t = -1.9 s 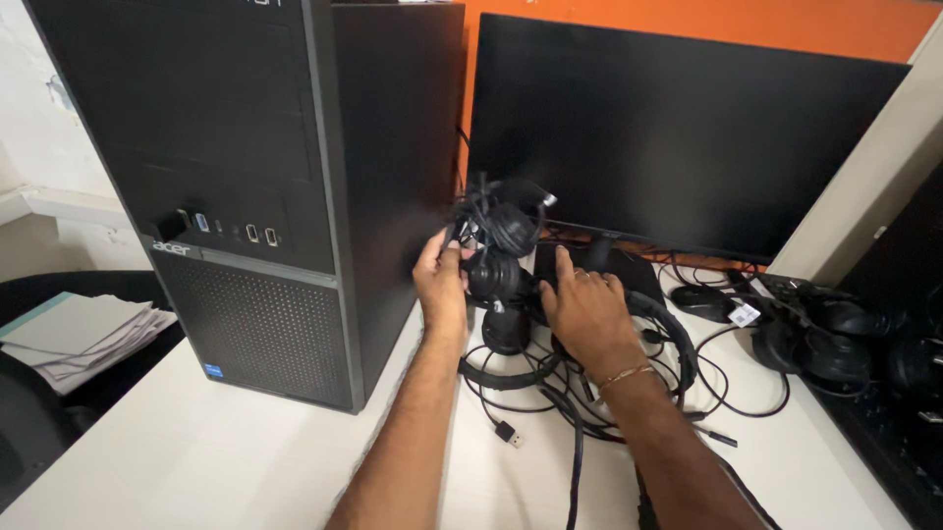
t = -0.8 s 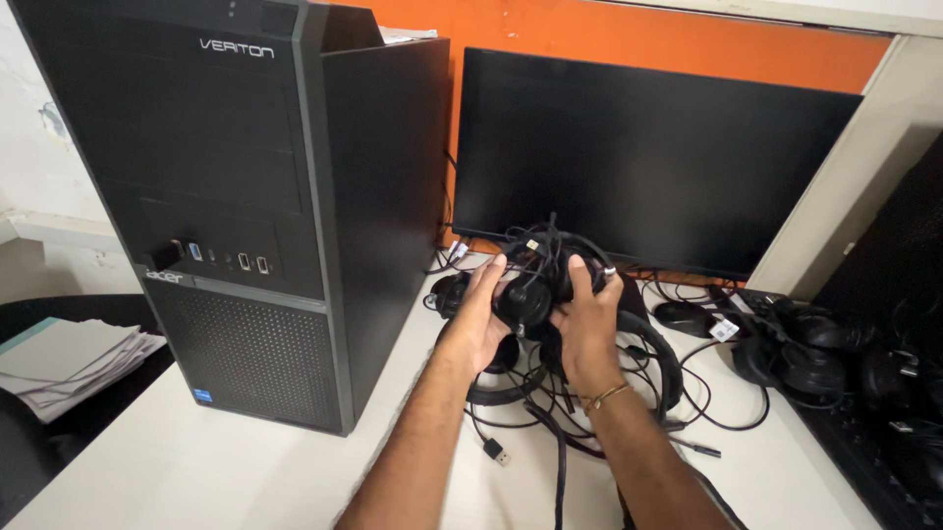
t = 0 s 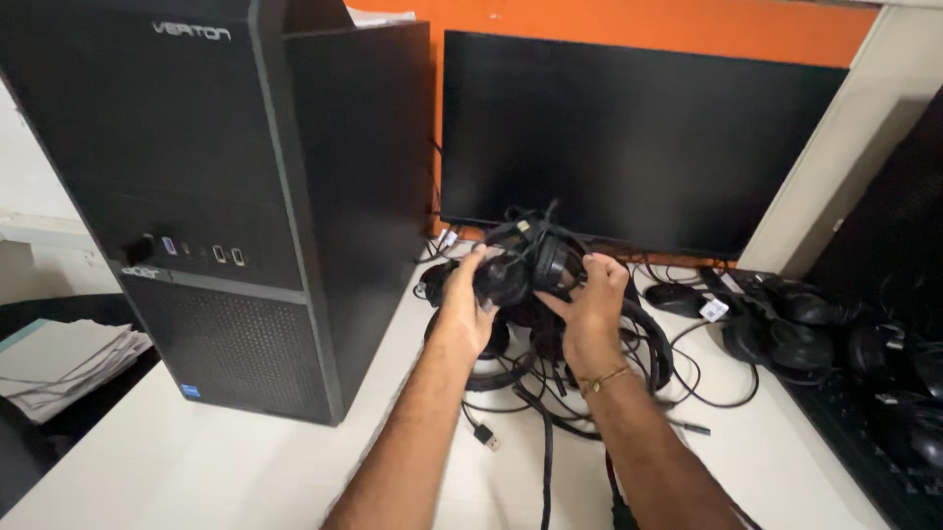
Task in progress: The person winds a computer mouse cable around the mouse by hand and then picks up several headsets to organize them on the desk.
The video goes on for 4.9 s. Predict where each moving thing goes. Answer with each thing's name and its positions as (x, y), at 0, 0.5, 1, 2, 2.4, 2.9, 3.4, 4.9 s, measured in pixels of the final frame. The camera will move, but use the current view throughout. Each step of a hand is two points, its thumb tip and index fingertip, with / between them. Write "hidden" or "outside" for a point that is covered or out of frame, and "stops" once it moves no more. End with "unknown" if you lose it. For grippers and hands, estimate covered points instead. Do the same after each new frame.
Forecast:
black headset with cable wound around it: (528, 262) (525, 264) (535, 260) (527, 257) (522, 253) (529, 247) (525, 253) (764, 228)
left hand: (479, 248)/(491, 250) (453, 253)/(490, 251) (477, 255)/(490, 248) (462, 257)/(483, 252) (457, 254)/(477, 243) (469, 250)/(480, 239) (507, 267)/(473, 245) (722, 223)/(701, 221)
right hand: (589, 255)/(589, 252) (587, 271)/(585, 250) (594, 273)/(586, 254) (578, 271)/(579, 246) (572, 269)/(573, 246) (567, 266)/(580, 248) (561, 261)/(580, 247) (804, 225)/(822, 228)

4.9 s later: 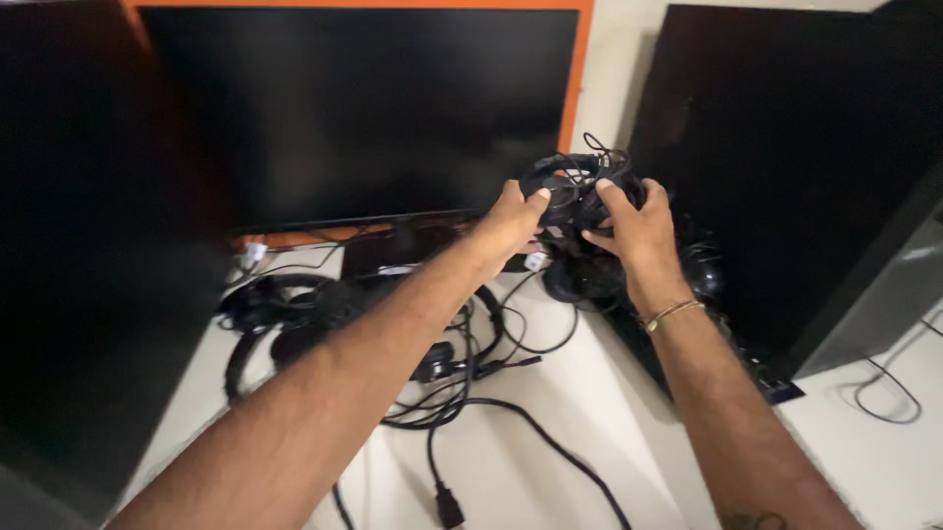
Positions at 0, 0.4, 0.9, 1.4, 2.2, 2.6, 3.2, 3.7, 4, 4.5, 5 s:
black headset with cable wound around it: (579, 191) (655, 213) (671, 239) (698, 242) (689, 232) (693, 236) (694, 234) (702, 233) (702, 234) (698, 234) (691, 233)
left hand: (546, 192)/(534, 193) (623, 237)/(597, 214) (631, 279)/(623, 252) (645, 289)/(611, 240) (637, 243)/(623, 222) (640, 261)/(601, 220) (640, 240)/(623, 223) (642, 238)/(622, 211) (642, 262)/(623, 216) (628, 236)/(628, 207) (628, 247)/(610, 209)
right hand: (600, 184)/(620, 184) (641, 255)/(689, 224) (656, 285)/(714, 217) (662, 296)/(770, 214) (671, 248)/(717, 209) (674, 264)/(725, 203) (672, 262)/(716, 207) (658, 276)/(730, 203) (658, 288)/(725, 204) (653, 300)/(704, 229) (644, 295)/(689, 230)

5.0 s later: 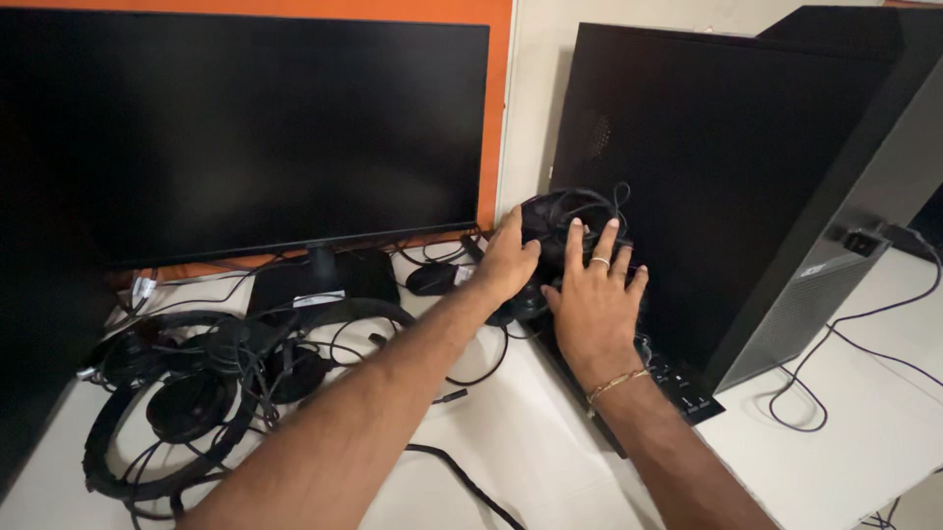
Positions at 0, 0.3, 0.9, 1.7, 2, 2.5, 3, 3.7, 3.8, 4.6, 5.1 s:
black headset with cable wound around it: (566, 228) (569, 226) (528, 238) stops
black headset with loose USB cable: (174, 420) (174, 420) (174, 420) (174, 420) (174, 420) (153, 416) (143, 407) (72, 402) (63, 403) (87, 393) (72, 386)
left hand: (533, 243)/(513, 205) (522, 231)/(517, 199) (466, 252)/(484, 233) (244, 332)/(249, 320) (237, 344)/(240, 324) (158, 345)/(149, 331) (252, 342)/(217, 314) (175, 324)/(145, 294) (166, 324)/(134, 294) (145, 323)/(113, 300) (42, 326)/(81, 313)
right hand: (545, 292)/(580, 223) (543, 299)/(594, 221) (473, 287)/(492, 241) (249, 360)/(274, 311) (257, 366)/(286, 302) (254, 355)/(288, 301) (248, 368)/(243, 295) (212, 377)/(235, 286) (208, 388)/(230, 299) (233, 401)/(206, 374) (222, 337)/(239, 306)

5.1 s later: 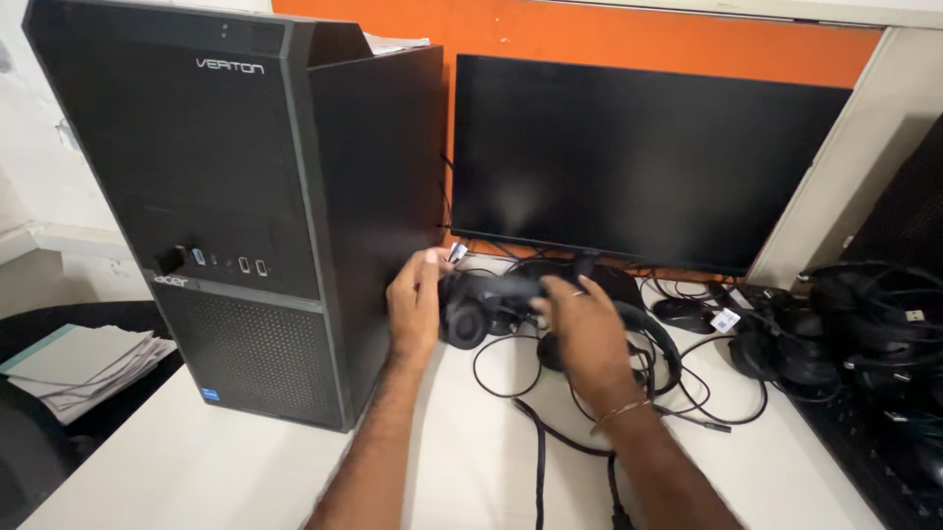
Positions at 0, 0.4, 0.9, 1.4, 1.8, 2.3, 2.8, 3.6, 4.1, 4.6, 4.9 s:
black headset with loose USB cable: (498, 305) (524, 293) (522, 289) (486, 279) (479, 280) (502, 305) (485, 302) (477, 290) (488, 289) (482, 283) (476, 279)
black headset with boom microphone: (635, 350) (635, 350) (635, 350) (635, 350) (634, 345) (634, 334) (614, 340) (608, 336) stops
left hand: (432, 256)/(448, 255) (516, 303)/(491, 261) (533, 333)/(526, 294) (495, 292)/(502, 291) (489, 285)/(497, 288) (508, 312)/(512, 329) (485, 313)/(488, 326) (480, 292)/(491, 304) (501, 311)/(508, 286) (494, 317)/(492, 278) (488, 305)/(479, 264)
right hand: (536, 302)/(548, 283) (582, 274)/(589, 259) (571, 269)/(586, 252) (553, 297)/(589, 252) (561, 297)/(569, 269) (619, 291)/(600, 282) (615, 294)/(610, 281) (526, 331)/(540, 311) (535, 323)/(540, 317) (570, 299)/(580, 305) (565, 301)/(578, 307)

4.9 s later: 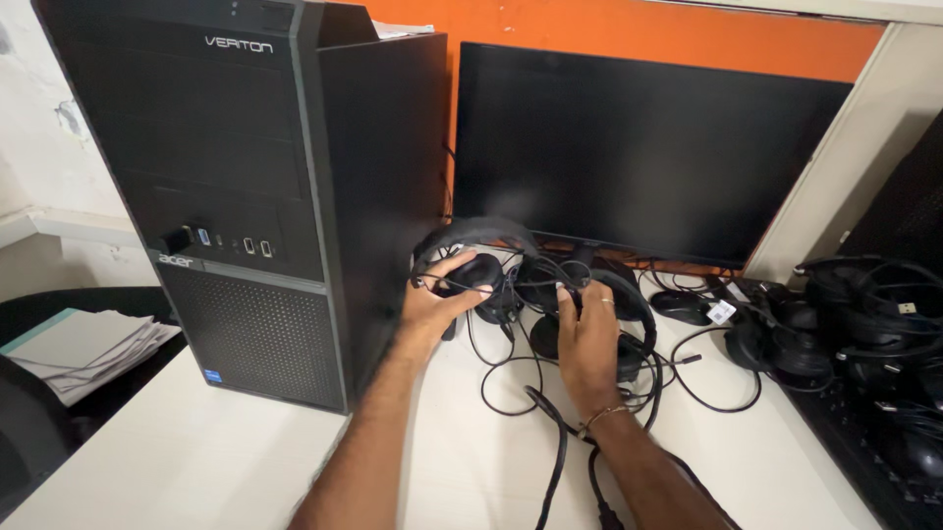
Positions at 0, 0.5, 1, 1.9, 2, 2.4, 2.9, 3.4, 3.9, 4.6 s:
black headset with loose USB cable: (474, 269) (468, 272) (471, 277) (499, 289) (497, 287) (493, 282) (517, 295) (531, 288) (509, 307) (504, 295)
left hand: (486, 296)/(478, 254) (476, 296)/(465, 260) (481, 302)/(476, 264) (490, 305)/(486, 262) (491, 305)/(484, 264) (492, 298)/(492, 272) (483, 292)/(485, 292) (533, 318)/(517, 290) (531, 320)/(526, 299) (526, 298)/(526, 294)
right hand: (563, 292)/(575, 298) (590, 284)/(589, 288) (619, 292)/(658, 271) (606, 274)/(591, 278) (606, 275)/(600, 274) (532, 298)/(550, 262) (574, 280)/(569, 279) (579, 280)/(572, 279) (568, 284)/(583, 272) (545, 318)/(552, 292)

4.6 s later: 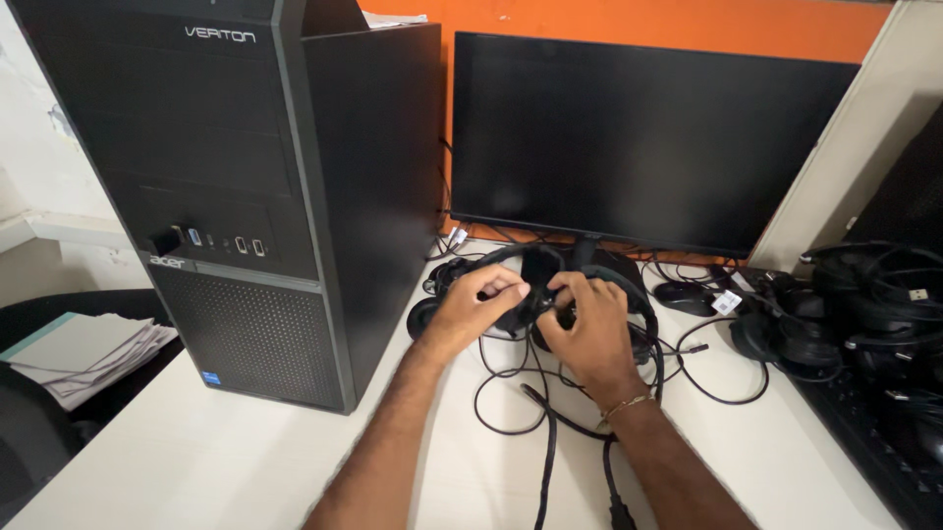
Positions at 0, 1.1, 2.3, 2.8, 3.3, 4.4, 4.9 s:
black headset with loose USB cable: (505, 290) (504, 301) (516, 298) (526, 292) (529, 286) (504, 296) (509, 306)
left hand: (527, 292)/(528, 289) (510, 289)/(510, 293) (454, 272)/(460, 277) (563, 338)/(540, 281) (547, 299)/(533, 290) (516, 293)/(524, 276) (502, 293)/(512, 287)
right hand: (548, 312)/(554, 286) (557, 295)/(586, 275) (569, 284)/(594, 253) (576, 280)/(601, 252) (584, 284)/(592, 258) (570, 303)/(564, 283) (577, 297)/(576, 293)

